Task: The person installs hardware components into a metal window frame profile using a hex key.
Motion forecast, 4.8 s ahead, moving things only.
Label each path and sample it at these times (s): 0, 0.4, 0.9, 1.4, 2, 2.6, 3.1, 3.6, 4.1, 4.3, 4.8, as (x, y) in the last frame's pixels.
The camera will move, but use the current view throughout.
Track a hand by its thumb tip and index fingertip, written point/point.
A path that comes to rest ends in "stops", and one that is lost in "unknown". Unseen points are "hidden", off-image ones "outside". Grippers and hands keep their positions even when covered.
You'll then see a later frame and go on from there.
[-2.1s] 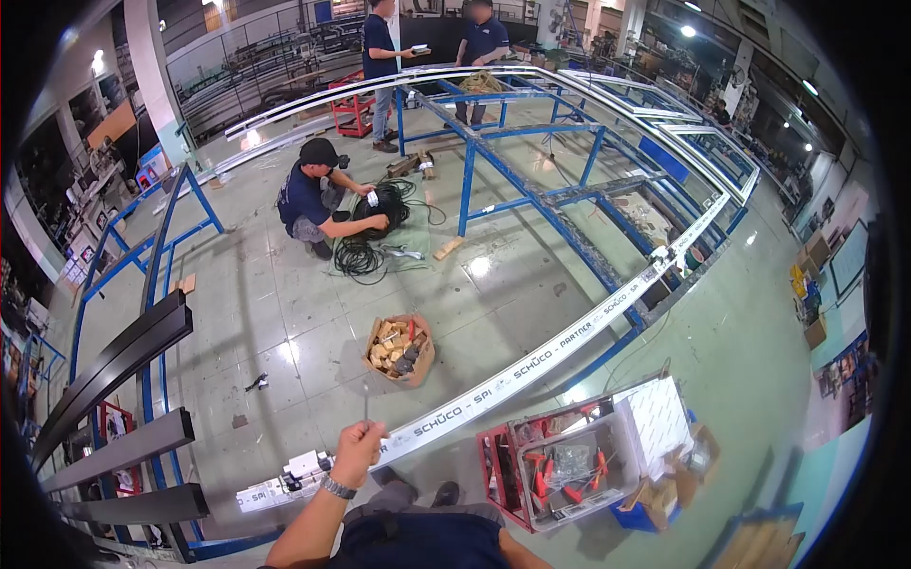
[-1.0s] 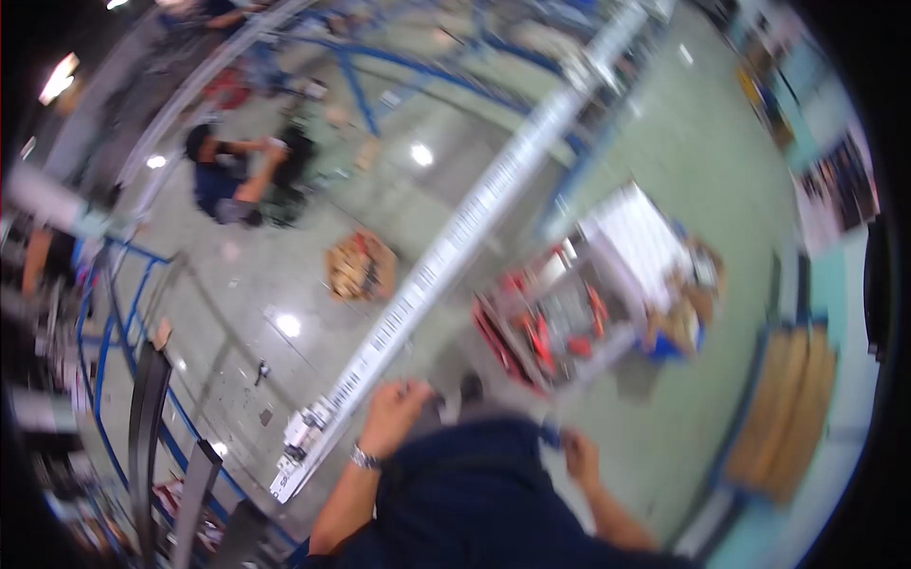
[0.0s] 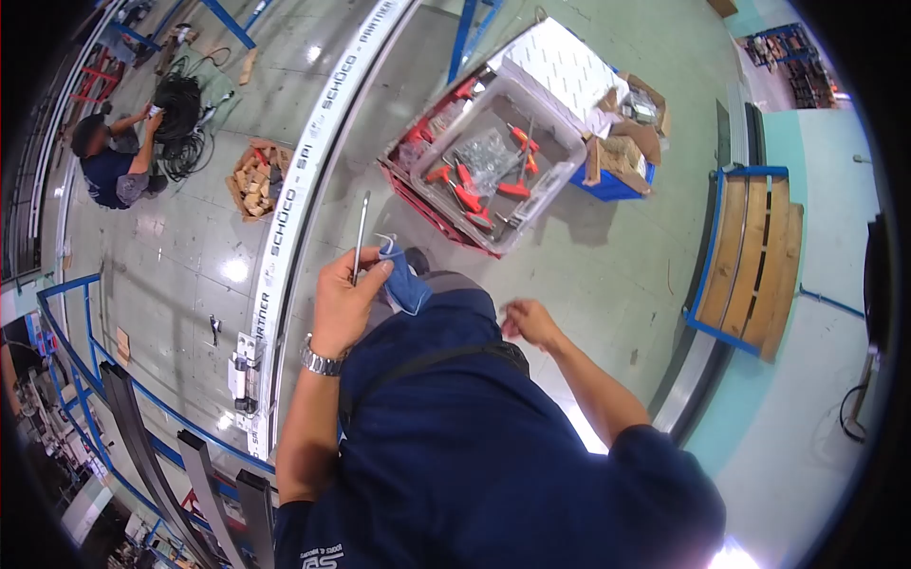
silver L-shaped hex key: (360, 238) (359, 231) (353, 217) (293, 227) (260, 244) (223, 296) (228, 301) (175, 289) (141, 335) (122, 352) (76, 457)
blue face mask: (403, 283) (395, 272) (396, 263) (347, 248) (312, 277) (272, 237) (259, 252) (240, 269) (218, 295) (209, 303) (138, 345)
left hand: (389, 265)/(390, 256) (385, 255)/(382, 247) (379, 246)/(375, 234) (316, 238)/(315, 222) (274, 263)/(281, 247) (236, 278)/(229, 270) (239, 283)/(245, 285) (205, 292)/(215, 286) (162, 329)/(180, 328) (139, 346)/(158, 340) (103, 457)/(115, 435)
right hand: (505, 310)/(499, 313) (480, 290)/(476, 286) (445, 267)/(443, 264) (466, 266)/(466, 266) (332, 263)/(315, 243) (305, 243)/(312, 232) (293, 237)/(288, 216) (283, 233)/(283, 202) (243, 237)/(249, 224) (222, 240)/(229, 223) (189, 254)/(198, 237)

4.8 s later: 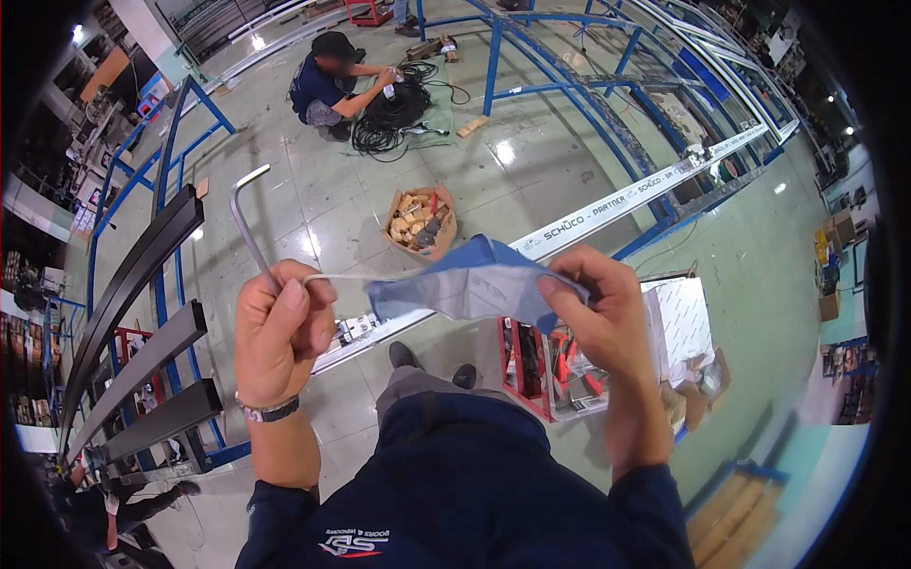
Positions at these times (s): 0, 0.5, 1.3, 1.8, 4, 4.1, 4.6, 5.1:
silver L-shaped hex key: (246, 233) (481, 274) (357, 238) (110, 347) hidden hidden outside (153, 534)
blue face mask: (477, 284) (494, 369) (525, 313) (509, 354) hidden hidden hidden hidden
left hand: (291, 278)/(323, 282) (491, 345)/(488, 286) (407, 277)/(416, 294) (245, 439)/(255, 440) unknown
right hand: (545, 284)/(547, 280) (505, 326)/(493, 301) (570, 299)/(567, 304) (603, 327)/(595, 317) unknown

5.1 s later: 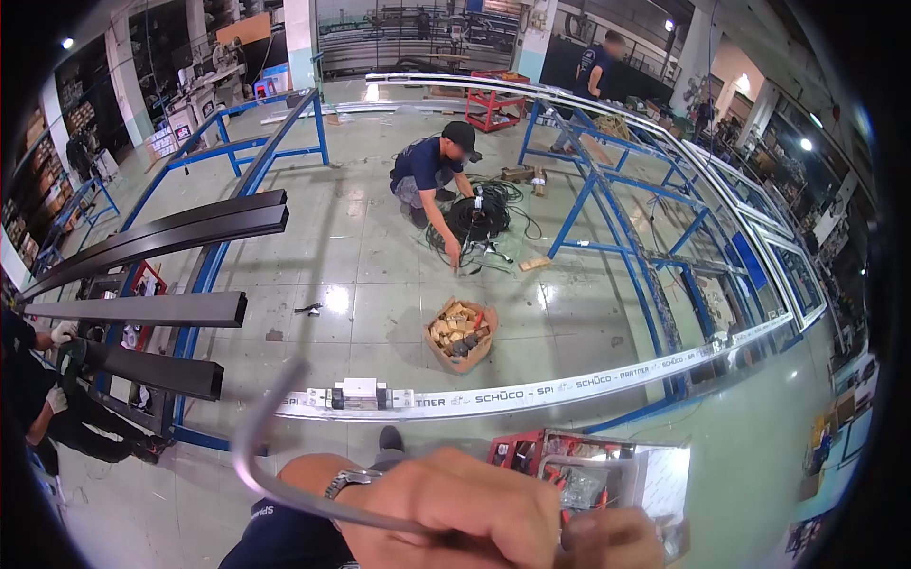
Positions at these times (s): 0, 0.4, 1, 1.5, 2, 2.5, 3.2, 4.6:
silver L-shaped hex key: (306, 502) outside hidden hidden (277, 532) (357, 299) (401, 353) (400, 359)
left hand: outside outside outside outside/(505, 558) outside (367, 318)/(381, 321) (403, 366)/(402, 375) (403, 373)/(402, 382)
right hand: outside outside outside outside outside (438, 309)/(436, 297) (397, 338)/(394, 349) (394, 333)/(397, 342)

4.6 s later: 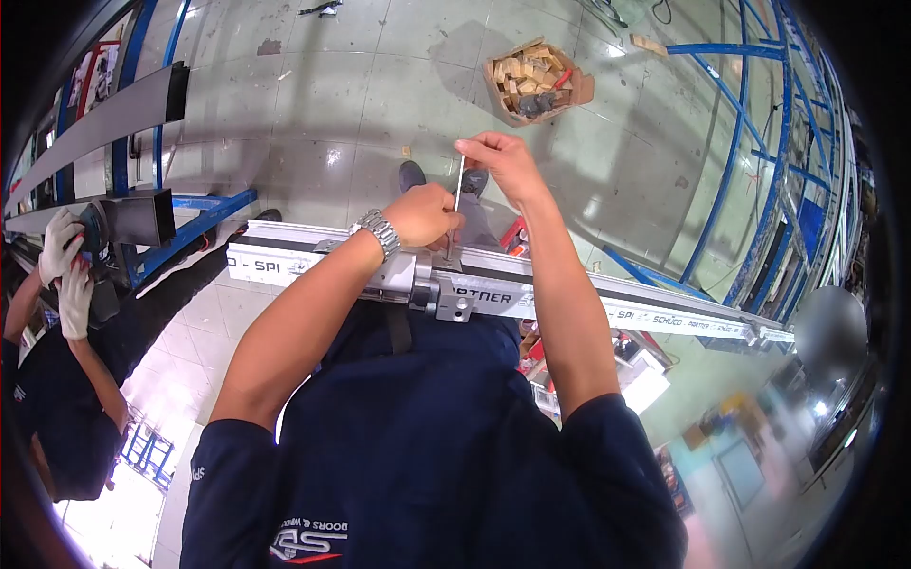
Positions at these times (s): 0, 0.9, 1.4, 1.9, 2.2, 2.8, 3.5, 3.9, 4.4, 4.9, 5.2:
silver L-shaped hex key: (458, 192) (461, 200) (462, 192) (464, 194) (463, 188) (462, 202) (467, 196) (467, 206) (466, 209) (458, 206) (446, 200)
right hand: (460, 143)/(460, 153) (458, 147)/(476, 166) (464, 120)/(453, 151) (473, 142)/(461, 152) (457, 150)/(489, 157) (464, 142)/(448, 144) (480, 145)/(460, 150) (490, 146)/(465, 155) (486, 157)/(467, 147) (473, 148)/(458, 153) (459, 149)/(455, 161)

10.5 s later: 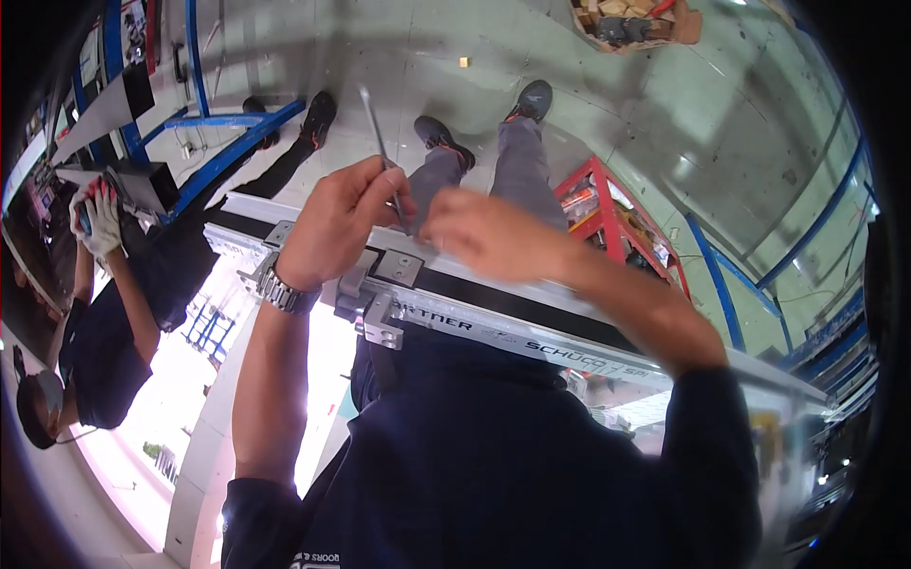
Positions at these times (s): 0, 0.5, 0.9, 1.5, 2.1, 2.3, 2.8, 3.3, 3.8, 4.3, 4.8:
silver L-shaped hex key: (383, 154) (315, 233) (436, 337) (594, 358) (511, 310) (477, 291) (388, 241) (393, 204) (402, 214) (403, 208) (407, 187)
left hand: (395, 171)/(401, 198) (344, 253)/(364, 266) (459, 343)/(463, 346) (604, 358)/(585, 360) (568, 379)/(552, 370) (510, 391)/(509, 355) (392, 252)/(399, 243) (398, 237)/(385, 241) (402, 234)/(396, 240) (403, 233)/(397, 227) (407, 220)/(387, 218)
right hand: (438, 245)/(425, 239) (551, 323)/(540, 289) (782, 413)/(788, 400) (794, 395)/(791, 385) (795, 389)/(797, 388) (808, 335)/(813, 324) (344, 182)/(360, 142) (374, 130)/(378, 129) (387, 148)/(430, 165) (380, 148)/(443, 176) (395, 129)/(414, 143)

